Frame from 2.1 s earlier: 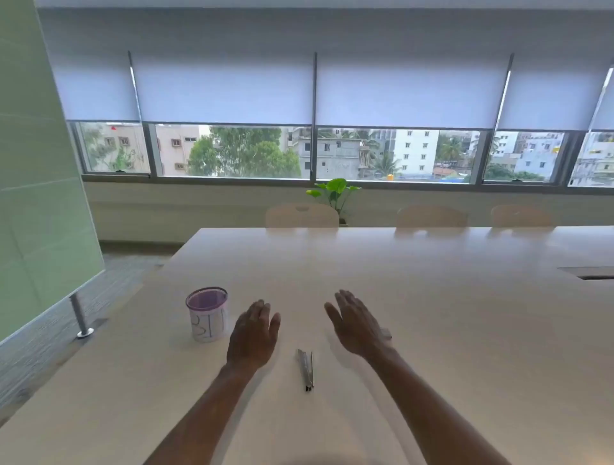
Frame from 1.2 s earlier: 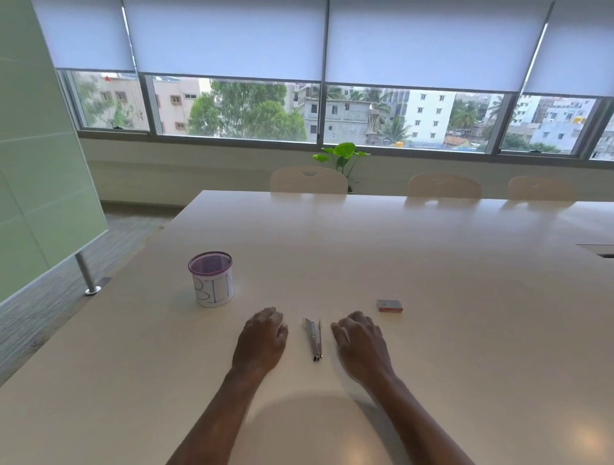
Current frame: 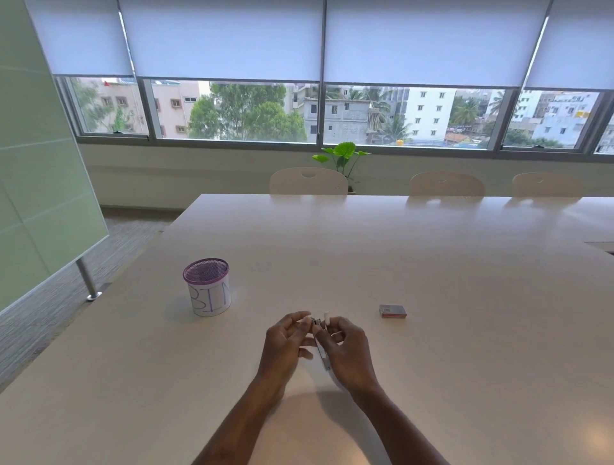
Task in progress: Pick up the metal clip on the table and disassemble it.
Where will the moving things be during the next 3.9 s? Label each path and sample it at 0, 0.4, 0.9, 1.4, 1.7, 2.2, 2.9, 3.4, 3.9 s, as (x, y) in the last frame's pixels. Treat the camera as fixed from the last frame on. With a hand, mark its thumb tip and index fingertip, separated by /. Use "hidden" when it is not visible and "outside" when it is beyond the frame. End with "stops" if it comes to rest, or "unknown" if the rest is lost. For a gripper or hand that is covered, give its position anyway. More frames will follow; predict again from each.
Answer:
silver metal stapler: (322, 340) (324, 343) (327, 338) (322, 341) (323, 343) (326, 334) (336, 323) (338, 326) (333, 329)
left hand: (307, 322)/(312, 317) (312, 321)/(319, 322) (313, 322)/(321, 325) (310, 323)/(321, 327) (311, 325)/(323, 327) (314, 321)/(317, 326) (278, 330)/(281, 318) (277, 331)/(281, 319) (312, 323)/(318, 330)
right hand: (314, 327)/(314, 330) (319, 325)/(320, 336) (326, 325)/(324, 338) (319, 323)/(318, 336) (318, 325)/(319, 335) (312, 333)/(326, 310) (324, 321)/(333, 308) (322, 323)/(330, 314) (319, 328)/(329, 330)

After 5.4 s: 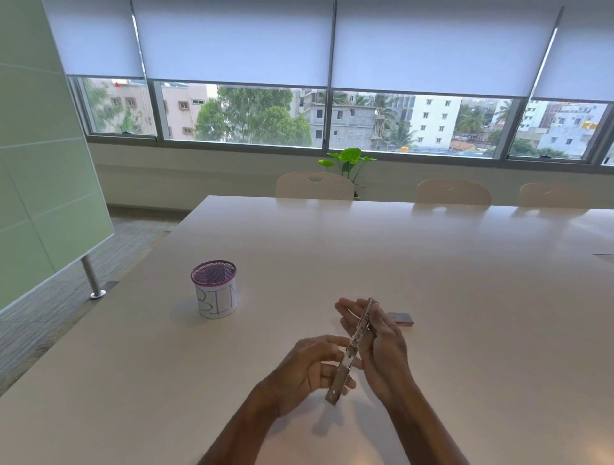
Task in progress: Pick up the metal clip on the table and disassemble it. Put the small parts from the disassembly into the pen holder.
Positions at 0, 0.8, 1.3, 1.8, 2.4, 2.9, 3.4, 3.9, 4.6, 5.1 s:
silver metal stapler: (351, 351) (330, 358) (321, 358) (317, 355) (325, 361) (325, 362) (337, 334) (361, 330) (342, 312) (299, 356)
left hand: (338, 342)/(354, 349) (332, 333)/(344, 351) (327, 334)/(336, 351) (323, 332)/(334, 347) (333, 337)/(345, 351) (332, 338)/(344, 353) (331, 336)/(328, 350) (335, 335)/(337, 339) (334, 313)/(333, 331) (305, 328)/(309, 336)
right hand: (372, 306)/(353, 304) (337, 324)/(329, 319) (332, 327)/(326, 331) (331, 327)/(326, 344) (342, 324)/(346, 317) (337, 337)/(344, 322) (353, 329)/(334, 338) (371, 320)/(338, 325) (357, 327)/(337, 333) (350, 304)/(345, 303)

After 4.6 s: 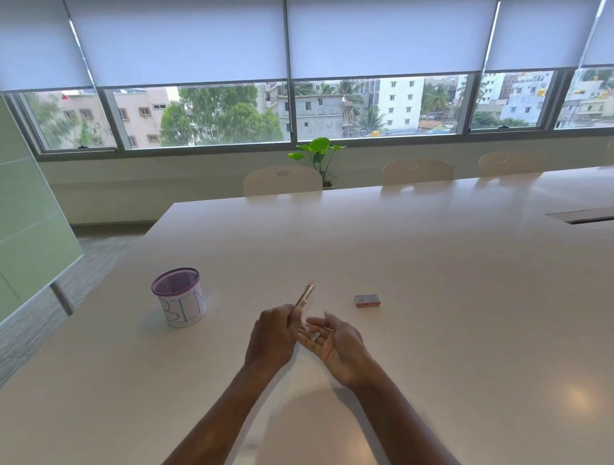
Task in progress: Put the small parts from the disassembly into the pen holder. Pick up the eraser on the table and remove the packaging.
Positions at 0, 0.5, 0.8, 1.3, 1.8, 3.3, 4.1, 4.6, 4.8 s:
silver metal stapler: (300, 302) (268, 350) (268, 347) (267, 345) (270, 348) (280, 359) stops
left hand: (297, 305)/(298, 322) (272, 323)/(276, 330) (272, 325)/(273, 334) (270, 326)/(273, 334) (273, 324)/(275, 333) (257, 369)/(252, 361) (247, 319)/(250, 326) (357, 297)/(346, 293) (356, 296)/(351, 296)
right hand: (323, 315)/(304, 323) (313, 293)/(309, 293) (215, 270)/(208, 268) (192, 261)/(177, 264) (303, 307)/(297, 311) (305, 358)/(302, 361) (370, 308)/(375, 288) (362, 307)/(364, 298) (360, 315)/(361, 305)

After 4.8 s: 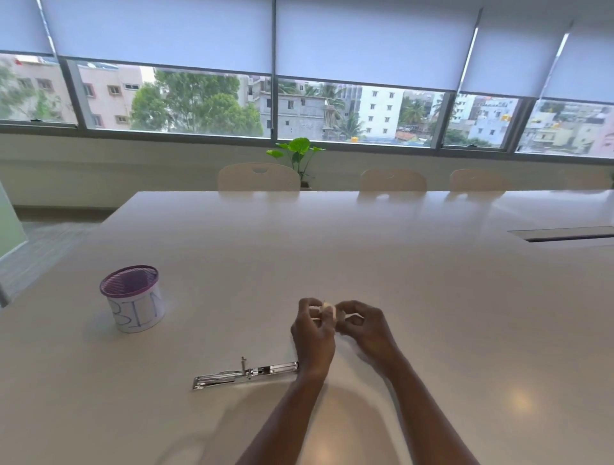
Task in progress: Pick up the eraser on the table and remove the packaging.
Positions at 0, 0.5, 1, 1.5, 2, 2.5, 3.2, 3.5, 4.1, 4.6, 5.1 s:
small grey and red staple box: (329, 311) (329, 305) (332, 305) (333, 310) (333, 305) (344, 311) (343, 309) (342, 312) (342, 311) (341, 314) (339, 321)
left hand: (328, 304)/(323, 305) (318, 299)/(320, 303) (322, 297)/(324, 303) (322, 299)/(322, 304) (322, 310)/(320, 304) (344, 321)/(336, 312) (346, 315)/(338, 310) (346, 318)/(336, 304) (345, 314)/(336, 305) (337, 318)/(331, 302) (229, 315)/(233, 303)
right hand: (331, 325)/(333, 314) (347, 311)/(341, 307) (347, 311)/(339, 314) (347, 320)/(342, 319) (361, 309)/(354, 304) (356, 312)/(348, 309) (359, 301)/(351, 305) (355, 309)/(350, 312) (355, 304)/(350, 307) (344, 320)/(341, 302) (348, 326)/(355, 302)

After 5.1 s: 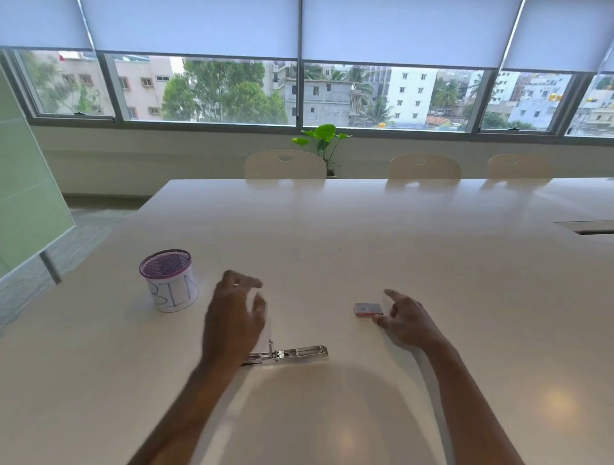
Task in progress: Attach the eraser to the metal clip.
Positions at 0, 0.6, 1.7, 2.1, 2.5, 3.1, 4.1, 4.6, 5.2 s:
silver metal stapler: (275, 356) (273, 358) (273, 354) (273, 355) (272, 355) (252, 354) (259, 326) (259, 335) (270, 347)
left hand: (259, 300)/(263, 288) (248, 368)/(247, 356) (244, 361)/(247, 348) (245, 360)/(248, 347) (245, 361)/(248, 348) (245, 360)/(248, 348) (234, 333)/(239, 322) (240, 336)/(245, 327) (245, 338)/(246, 329)
right hand: (377, 317)/(384, 293) (352, 320)/(349, 315) (248, 334)/(244, 334) (259, 335)/(253, 337) (257, 350)/(249, 351) (252, 359)/(251, 353) (268, 340)/(252, 310) (265, 342)/(260, 337) (263, 337)/(251, 321)

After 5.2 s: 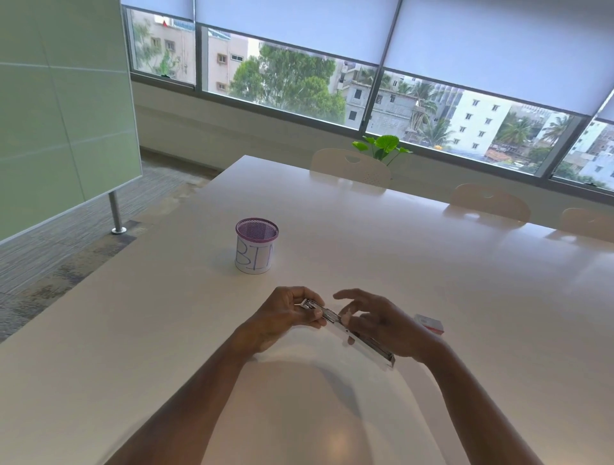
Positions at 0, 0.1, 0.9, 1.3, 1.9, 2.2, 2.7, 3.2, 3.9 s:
silver metal stapler: (345, 329) (347, 329) (343, 324) (327, 320) (377, 296) (391, 293) (401, 291) (408, 287) (407, 286)
left hand: (323, 315)/(324, 307) (324, 315)/(324, 307) (320, 316)/(319, 304) (330, 330)/(330, 314) (295, 303)/(293, 277) (298, 304)/(289, 281) stops
right hand: (343, 318)/(333, 301) (343, 314)/(336, 310) (376, 322)/(368, 324) (329, 325)/(334, 317) (358, 294)/(366, 286) (377, 285)/(386, 292) (391, 284)/(398, 286) (392, 279)/(416, 269) (397, 281)/(409, 274)

